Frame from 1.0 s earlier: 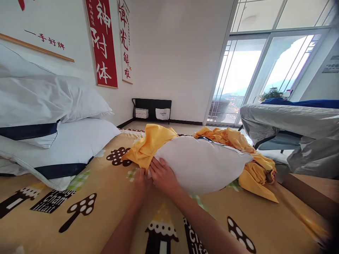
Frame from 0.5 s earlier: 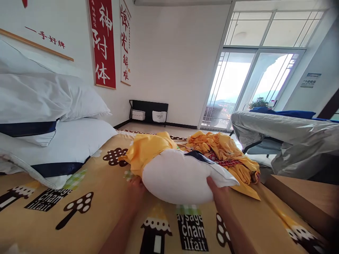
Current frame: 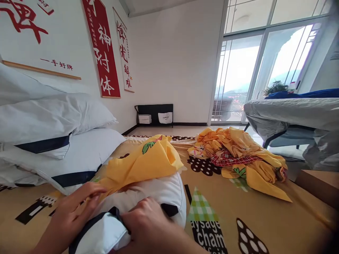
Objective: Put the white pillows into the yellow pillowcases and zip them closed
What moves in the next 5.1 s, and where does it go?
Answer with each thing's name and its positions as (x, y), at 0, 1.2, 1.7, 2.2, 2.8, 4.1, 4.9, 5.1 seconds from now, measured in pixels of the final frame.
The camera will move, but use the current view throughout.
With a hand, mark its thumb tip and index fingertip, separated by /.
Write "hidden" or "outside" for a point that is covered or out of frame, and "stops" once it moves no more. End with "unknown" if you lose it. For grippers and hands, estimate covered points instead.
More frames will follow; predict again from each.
white pillow with navy trim: (143, 208) (112, 217) (135, 197) (143, 195) (144, 194) (140, 191) (144, 188) (148, 188)
yellow pillowcase with Hi print: (143, 164) (137, 150) (145, 150) (153, 152) (148, 151) (142, 153) stops
left hand: (99, 197)/(108, 193) (119, 173)/(123, 168) (132, 165)/(132, 165) (139, 172)/(142, 167) (133, 165)/(132, 169) (110, 191)/(112, 182) (117, 184)/(113, 188) (115, 181)/(118, 185)
right hand: outside/(126, 242) outside/(84, 215) (133, 183)/(140, 182) (146, 181)/(148, 179) (124, 216)/(131, 185) (121, 198)/(128, 176) (122, 195)/(129, 175) (125, 192)/(132, 178)

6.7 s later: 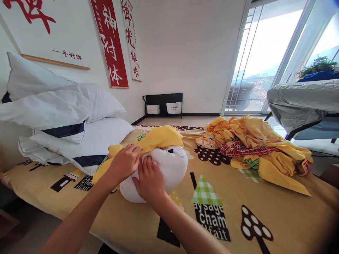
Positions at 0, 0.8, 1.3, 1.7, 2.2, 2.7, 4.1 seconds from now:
white pillow with navy trim: (156, 171) (140, 170) (130, 170) (127, 172) (117, 184) (112, 184) (191, 193)
yellow pillowcase with Hi print: (151, 141) (142, 133) (134, 131) (133, 132) (124, 134) (117, 134) (229, 148)
left hand: (137, 157)/(141, 154) (126, 148)/(127, 147) (108, 147)/(111, 145) (108, 149)/(112, 147) (99, 155)/(101, 156) (85, 158)/(87, 156) (162, 156)/(166, 157)
right hand: (134, 177)/(141, 160) (133, 172)/(132, 154) (114, 173)/(116, 168) (112, 174)/(112, 173) (111, 172)/(114, 157) (105, 150)/(110, 148) (170, 189)/(164, 177)

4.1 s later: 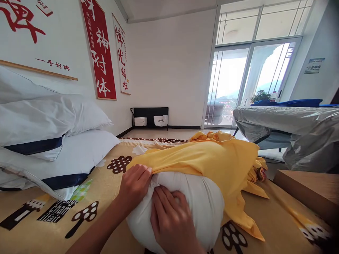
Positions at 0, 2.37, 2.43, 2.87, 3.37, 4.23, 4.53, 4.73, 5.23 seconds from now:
white pillow with navy trim: (177, 208) (153, 179) (151, 177) (156, 179) (149, 162) (161, 178) (151, 153) (153, 166) (146, 179)
yellow pillowcase with Hi print: (204, 162) (170, 204) (170, 203) (164, 213) (157, 201) (167, 224) (152, 187) (164, 200) (151, 213)
right hand: (157, 206)/(150, 194) (247, 209)/(255, 220) (238, 196)/(240, 202) (185, 183)/(195, 192) (191, 164)/(199, 177) (212, 166)/(209, 169) unknown

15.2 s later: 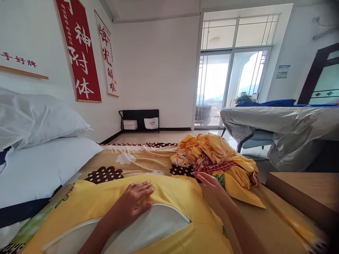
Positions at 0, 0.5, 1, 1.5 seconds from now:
white pillow with navy trim: (140, 229) (140, 229) (123, 220) (109, 228)
yellow pillowcase with Hi print: (154, 201) (149, 200) (132, 253) outside
left hand: (152, 205)/(155, 190) (132, 202)/(138, 189) (52, 219)/(68, 205) (18, 253)/(45, 225)
right hand: (197, 177)/(191, 176) (192, 210)/(179, 189) (188, 202)/(177, 192) (170, 201)/(163, 188)

